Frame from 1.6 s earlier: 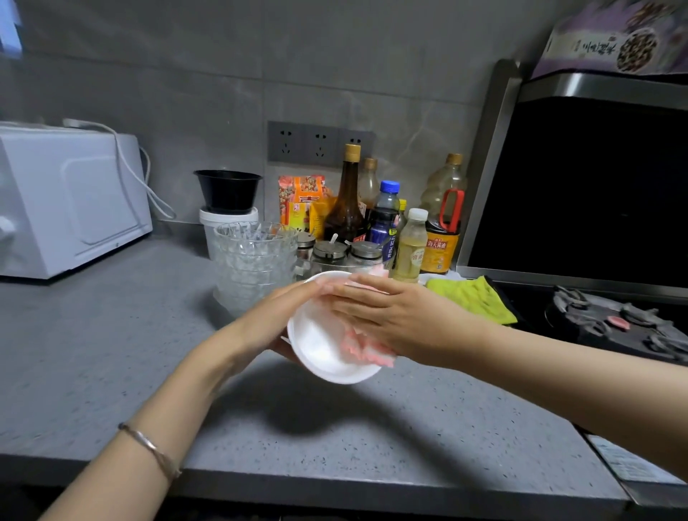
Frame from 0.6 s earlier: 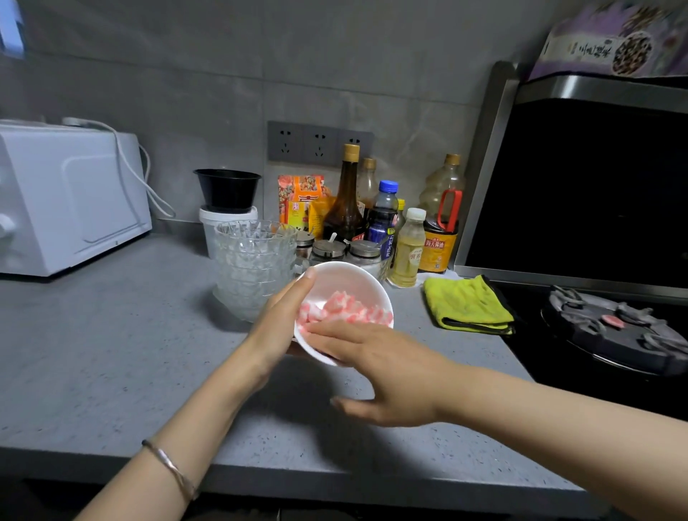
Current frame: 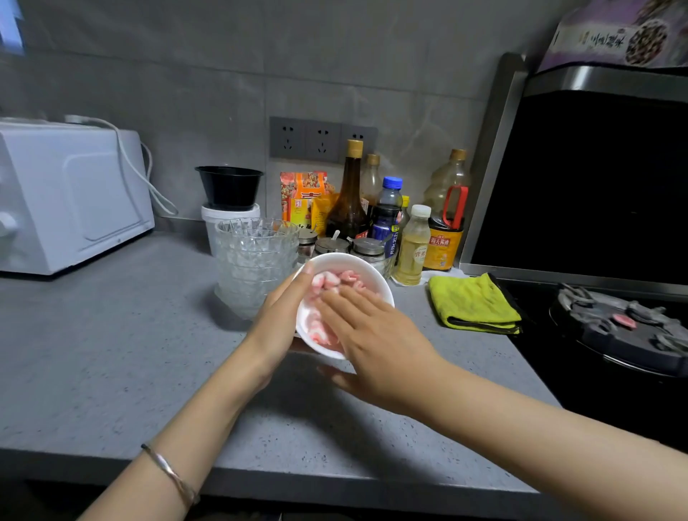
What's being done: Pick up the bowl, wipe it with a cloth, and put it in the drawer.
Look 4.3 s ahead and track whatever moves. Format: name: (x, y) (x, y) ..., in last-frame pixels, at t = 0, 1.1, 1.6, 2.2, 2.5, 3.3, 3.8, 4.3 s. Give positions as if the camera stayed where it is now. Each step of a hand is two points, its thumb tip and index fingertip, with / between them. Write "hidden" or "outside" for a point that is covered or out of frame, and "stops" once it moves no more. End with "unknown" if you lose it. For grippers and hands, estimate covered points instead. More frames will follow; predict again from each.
white ceramic bowl: (343, 304) (299, 317) (293, 319) (292, 306) (312, 319) (493, 378) outside outside
pink and white striped cloth: (333, 304) (373, 261) (285, 283) (316, 288) (325, 280) (364, 387) stops
left hand: (312, 265)/(336, 275) (262, 256)/(304, 269) (259, 265)/(290, 284) (244, 255)/(276, 268) (269, 264)/(295, 280) (460, 312)/(480, 325) outside outside
right hand: (330, 378)/(333, 311) (360, 237)/(353, 247) (290, 312)/(271, 272) (327, 310)/(314, 280) (336, 291)/(322, 266) (536, 354)/(490, 354) outside outside

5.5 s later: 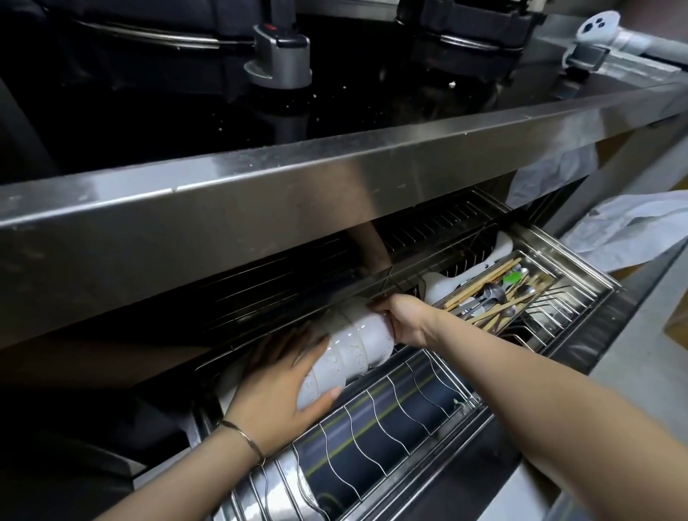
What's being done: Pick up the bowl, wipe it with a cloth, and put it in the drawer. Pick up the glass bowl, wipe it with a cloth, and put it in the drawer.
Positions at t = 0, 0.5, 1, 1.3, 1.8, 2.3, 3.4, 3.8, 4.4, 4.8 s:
white ceramic bowl: (371, 331) (369, 331) (359, 359) (359, 359) hidden hidden hidden hidden hidden hidden
left hand: (339, 385)/(326, 348) (338, 384)/(328, 345) (396, 445)/(389, 358) unknown
right hand: (368, 311)/(356, 309) (353, 315)/(364, 320) (401, 308)/(397, 283) (164, 175)/(158, 55) unknown

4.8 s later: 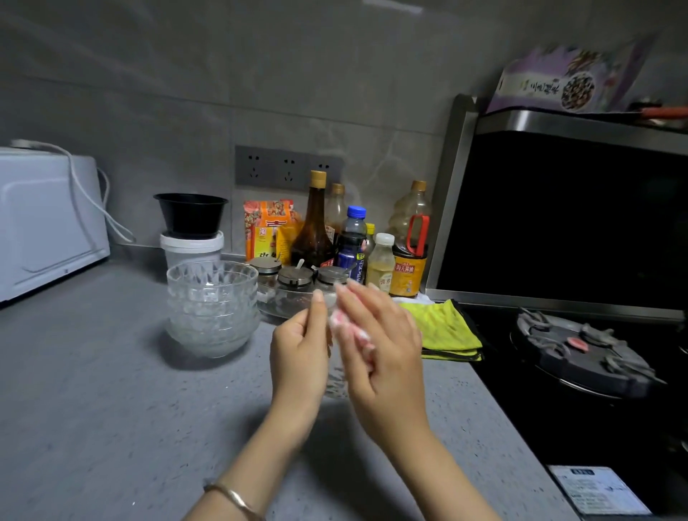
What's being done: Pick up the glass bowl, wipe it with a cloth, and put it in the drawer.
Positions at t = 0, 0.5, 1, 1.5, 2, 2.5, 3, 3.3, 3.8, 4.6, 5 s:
pink and white striped cloth: (350, 328) (332, 325) (324, 318) (384, 346) (337, 346) (374, 333) (373, 342) (328, 370) (377, 345) (329, 377) (367, 326)
patterned clear glass bowl: (337, 349) (325, 351) (313, 351) (335, 357) (318, 350) (329, 358) (331, 360) (330, 353) (329, 359) (323, 357) (332, 363)
left hand: (321, 290)/(347, 333) (309, 292)/(331, 331) (299, 294)/(320, 337) (299, 296)/(319, 333) (298, 291)/(299, 338) (304, 293)/(305, 342) (335, 288)/(311, 354) (305, 288)/(313, 336) (288, 291)/(304, 334) (303, 294)/(310, 335) (309, 299)/(320, 339)
right hand: (343, 320)/(337, 281) (332, 315)/(319, 281) (320, 313)/(312, 284) (373, 289)/(359, 328) (327, 345)/(321, 299) (373, 290)/(339, 319) (367, 295)/(359, 353) (304, 368)/(298, 317) (378, 297)/(345, 325) (313, 375)/(313, 316) (367, 294)/(337, 324)

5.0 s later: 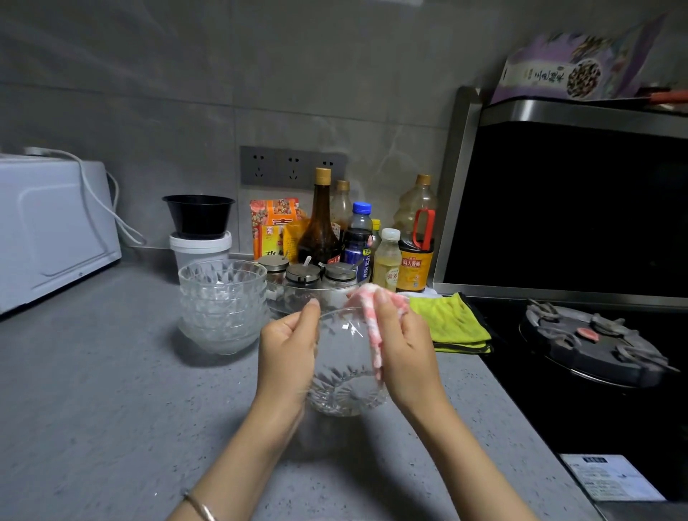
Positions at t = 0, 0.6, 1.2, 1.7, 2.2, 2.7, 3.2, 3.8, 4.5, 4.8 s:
pink and white striped cloth: (376, 318) (404, 337) (359, 337) (412, 348) (406, 329) (398, 315) (424, 351) (412, 321) (338, 396) (381, 373)
patterned clear glass bowl: (343, 357) (349, 353) (339, 357) (351, 341) (354, 351) (358, 351) (372, 322) (347, 347) (345, 323) (348, 348)
left hand: (319, 294)/(330, 332) (296, 281)/(332, 317) (328, 292)/(344, 330) (301, 299)/(322, 304) (330, 279)/(325, 342) (329, 292)/(343, 318) (308, 290)/(339, 299) (320, 340)/(337, 331) (320, 318)/(331, 297) (328, 324)/(337, 306)
right hand: (376, 287)/(346, 318) (401, 286)/(394, 324) (347, 323)/(339, 289) (407, 301)/(385, 301) (411, 300)/(371, 318) (398, 281)/(369, 278) (423, 307)/(402, 310) (406, 298)/(405, 301) (328, 438)/(313, 370) (398, 407)/(377, 368)

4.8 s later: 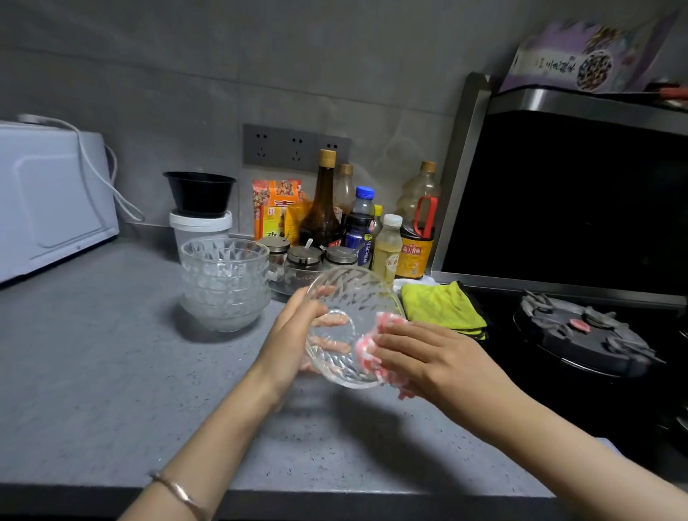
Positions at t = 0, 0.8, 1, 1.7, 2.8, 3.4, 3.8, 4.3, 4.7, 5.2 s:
pink and white striped cloth: (382, 352) (373, 347) (355, 342) (345, 355) (348, 365) (367, 373) (366, 357) (392, 305) (365, 359) (356, 347)
patterned clear glass bowl: (351, 327) (357, 321) (357, 310) (352, 322) (368, 313) (366, 344) (372, 318) (374, 364) (372, 340) (368, 335)
left hand: (332, 303)/(342, 286) (323, 285)/(336, 275) (322, 286)/(332, 271) (323, 290)/(332, 270) (344, 287)/(342, 264) (339, 298)/(357, 287) (360, 310)/(350, 274) (364, 302)/(380, 296) (338, 289)/(365, 285) (334, 291)/(360, 282)
right hand: (397, 386)/(378, 348) (386, 374)/(375, 340) (331, 391)/(329, 352) (354, 385)/(329, 359) (335, 367)/(319, 342) (368, 408)/(354, 394) (367, 377)/(360, 371) (428, 345)/(372, 323) (352, 438)/(330, 353) (334, 412)/(330, 346)

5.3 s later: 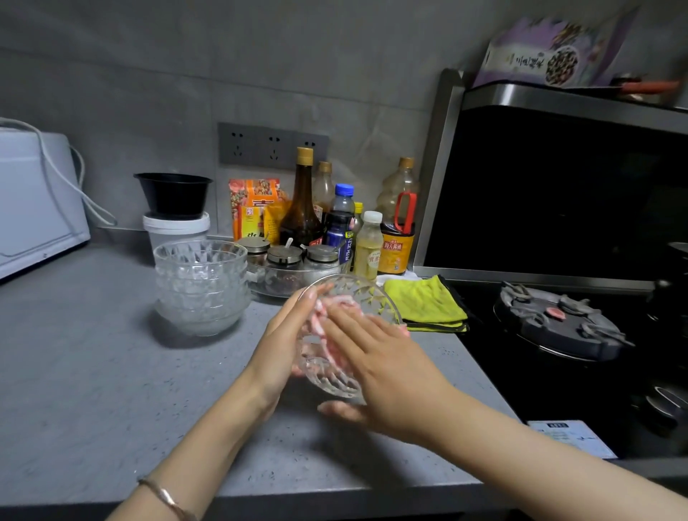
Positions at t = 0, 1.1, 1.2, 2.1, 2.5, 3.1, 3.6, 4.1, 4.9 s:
pink and white striped cloth: (342, 328) (382, 314) (404, 290) (344, 311) (334, 315) (375, 339) (397, 364) (420, 391) hidden
patterned clear glass bowl: (349, 335) (345, 334) (343, 330) (317, 309) (314, 304) (318, 330) (481, 387) outside outside
left hand: (315, 289)/(340, 280) (308, 282)/(347, 297) (300, 278)/(339, 294) (275, 258)/(296, 291) (270, 256)/(292, 282) (272, 283)/(275, 320) (448, 322)/(443, 341) (663, 516)/outside outside
right hand: (318, 396)/(328, 319) (376, 279)/(356, 292) (403, 257)/(386, 259) (342, 336)/(329, 288) (327, 340)/(319, 292) (370, 342)/(356, 324) (537, 352)/(486, 348) outside outside

